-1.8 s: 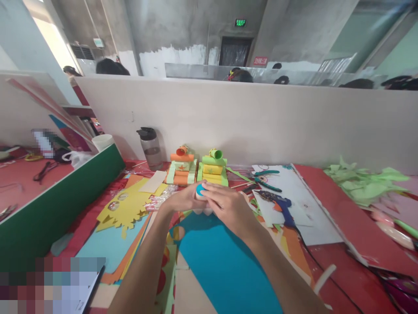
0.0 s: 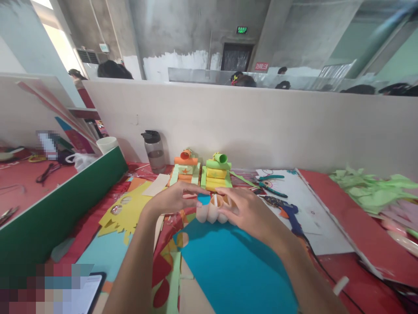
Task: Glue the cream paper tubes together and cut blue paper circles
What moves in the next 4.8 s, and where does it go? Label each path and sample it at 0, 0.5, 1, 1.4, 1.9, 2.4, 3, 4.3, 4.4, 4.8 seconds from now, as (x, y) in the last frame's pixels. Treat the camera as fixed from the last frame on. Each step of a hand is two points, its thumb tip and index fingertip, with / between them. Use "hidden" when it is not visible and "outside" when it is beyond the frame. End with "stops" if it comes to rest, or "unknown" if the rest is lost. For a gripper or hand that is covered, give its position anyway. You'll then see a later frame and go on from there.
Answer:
joined cream paper tubes: (210, 212) (217, 213) (218, 215) (217, 214) (218, 215) (217, 214) (219, 204) (153, 189) stops
small blue paper circle: (204, 199) (215, 200) (217, 201) (217, 201) (218, 201) (218, 201) (208, 178) (184, 194) (186, 196) (194, 199)
large blue paper sheet: (235, 268) (235, 268) (235, 268) (235, 268) (235, 268) (235, 268) (235, 268) (233, 286) (235, 286) (245, 288)
left hand: (205, 205)/(211, 198) (217, 207)/(222, 197) (215, 204)/(220, 195) (215, 208)/(218, 197) (216, 206)/(217, 200) (214, 206)/(218, 201) (203, 177)/(205, 179) (181, 194)/(186, 188) (183, 195)/(188, 192) (195, 195)/(194, 198)
right hand: (222, 207)/(214, 190) (224, 206)/(217, 190) (224, 207)/(218, 190) (226, 206)/(219, 191) (225, 207)/(218, 191) (225, 208)/(219, 192) (231, 198)/(229, 185) (197, 232)/(198, 217) (198, 231)/(199, 218) (212, 212)/(212, 215)

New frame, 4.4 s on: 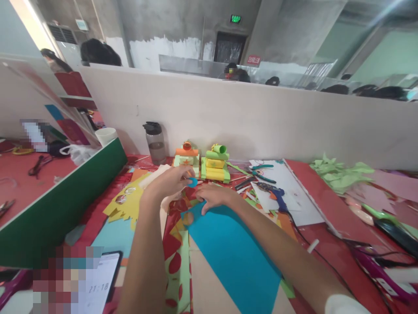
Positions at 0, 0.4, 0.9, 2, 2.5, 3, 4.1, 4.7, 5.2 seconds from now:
small blue paper circle: (193, 182) (201, 184) (200, 177) hidden hidden hidden hidden (205, 208) hidden
large blue paper sheet: (234, 255) (244, 252) (281, 265) (200, 242) (209, 244) (209, 227) (217, 256) (221, 267) (224, 253)
scissors with red and yellow handles: hidden (202, 233) (202, 233) (241, 233) hidden hidden (264, 223) stops
left hand: (190, 181)/(193, 179) (202, 181)/(201, 184) (201, 173)/(197, 177) (179, 181)/(173, 174) (172, 179)/(169, 170) (173, 175)/(166, 166) (208, 197)/(207, 192) (207, 211)/(203, 207) (205, 223)/(205, 217)
right hand: (201, 213)/(202, 203) (216, 195)/(216, 198) (234, 190)/(232, 192) (218, 207)/(216, 201) (224, 203)/(218, 200) (252, 205)/(240, 198) (252, 203)/(243, 197) (210, 215)/(206, 206) (210, 214)/(209, 211)

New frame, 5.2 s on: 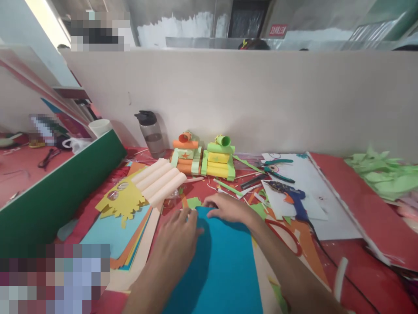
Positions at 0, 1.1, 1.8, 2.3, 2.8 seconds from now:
left hand: (199, 228)/(200, 220) (203, 244)/(208, 222) (208, 242)/(209, 221) (205, 239)/(209, 227) (204, 238)/(207, 217)
right hand: (207, 216)/(206, 212) (209, 213)/(206, 217) (233, 186)/(226, 188) (219, 212)/(212, 207) (221, 209)/(213, 207)

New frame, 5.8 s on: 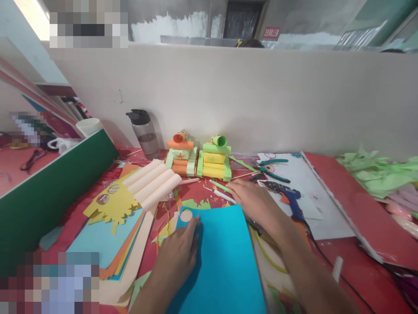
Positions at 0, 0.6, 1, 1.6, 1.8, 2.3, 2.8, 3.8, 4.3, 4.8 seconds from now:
light green pen: (220, 186) (220, 186) (220, 186) hidden hidden hidden (223, 210) (222, 211) (222, 212) (220, 215)
left hand: (194, 237)/(199, 220) (197, 242)/(204, 222) (199, 241)/(205, 225) (198, 242)/(205, 223) (199, 243)/(205, 224) (200, 241)/(205, 223) (201, 240)/(206, 225) (201, 239)/(205, 224) (200, 235)/(204, 223) (191, 231)/(196, 223)
right hand: (234, 194)/(228, 192) (229, 187)/(222, 182) (221, 191)/(215, 189) (200, 188)/(201, 183) (199, 188)/(201, 184) (214, 187)/(206, 187) (212, 208)/(210, 207) (211, 212)/(212, 216) (211, 215)/(210, 219) (209, 218)/(209, 221)

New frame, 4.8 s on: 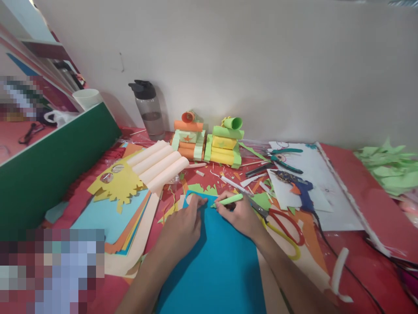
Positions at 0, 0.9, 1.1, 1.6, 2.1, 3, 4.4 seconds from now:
light green pen: (229, 201) (228, 199) (222, 203) (223, 204) (225, 206) (223, 196) (215, 193)
right hand: (217, 203)/(216, 206) (214, 203)/(212, 205) (212, 206)/(208, 207) (211, 206)/(207, 207) (214, 201)/(207, 198) (211, 196)/(207, 199) (205, 197)/(204, 199)

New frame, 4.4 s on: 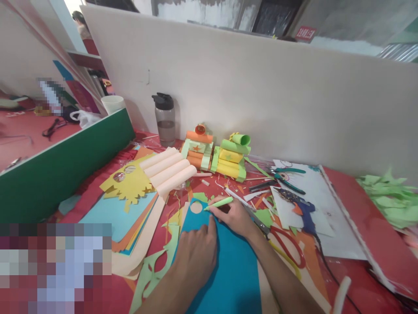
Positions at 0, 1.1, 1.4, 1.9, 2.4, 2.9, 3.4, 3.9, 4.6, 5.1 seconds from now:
light green pen: (220, 203) (221, 201) (222, 200) (225, 199) (228, 197) (229, 197) stops
left hand: (210, 237)/(212, 216) (209, 236)/(213, 216) (209, 238)/(214, 217) (209, 239)/(213, 219) (209, 238)/(214, 221) (210, 236)/(213, 221) (211, 235)/(213, 220) (211, 234)/(213, 219) (198, 198)/(208, 187) (194, 199)/(202, 191)
right hand: (210, 207)/(208, 209) (211, 203)/(211, 206) (213, 202)/(213, 205) (215, 199)/(215, 204) (217, 198)/(218, 203) (217, 199)/(221, 205) (218, 200)/(222, 205) (220, 201)/(222, 206) (227, 193)/(221, 192) (227, 193)/(224, 196)

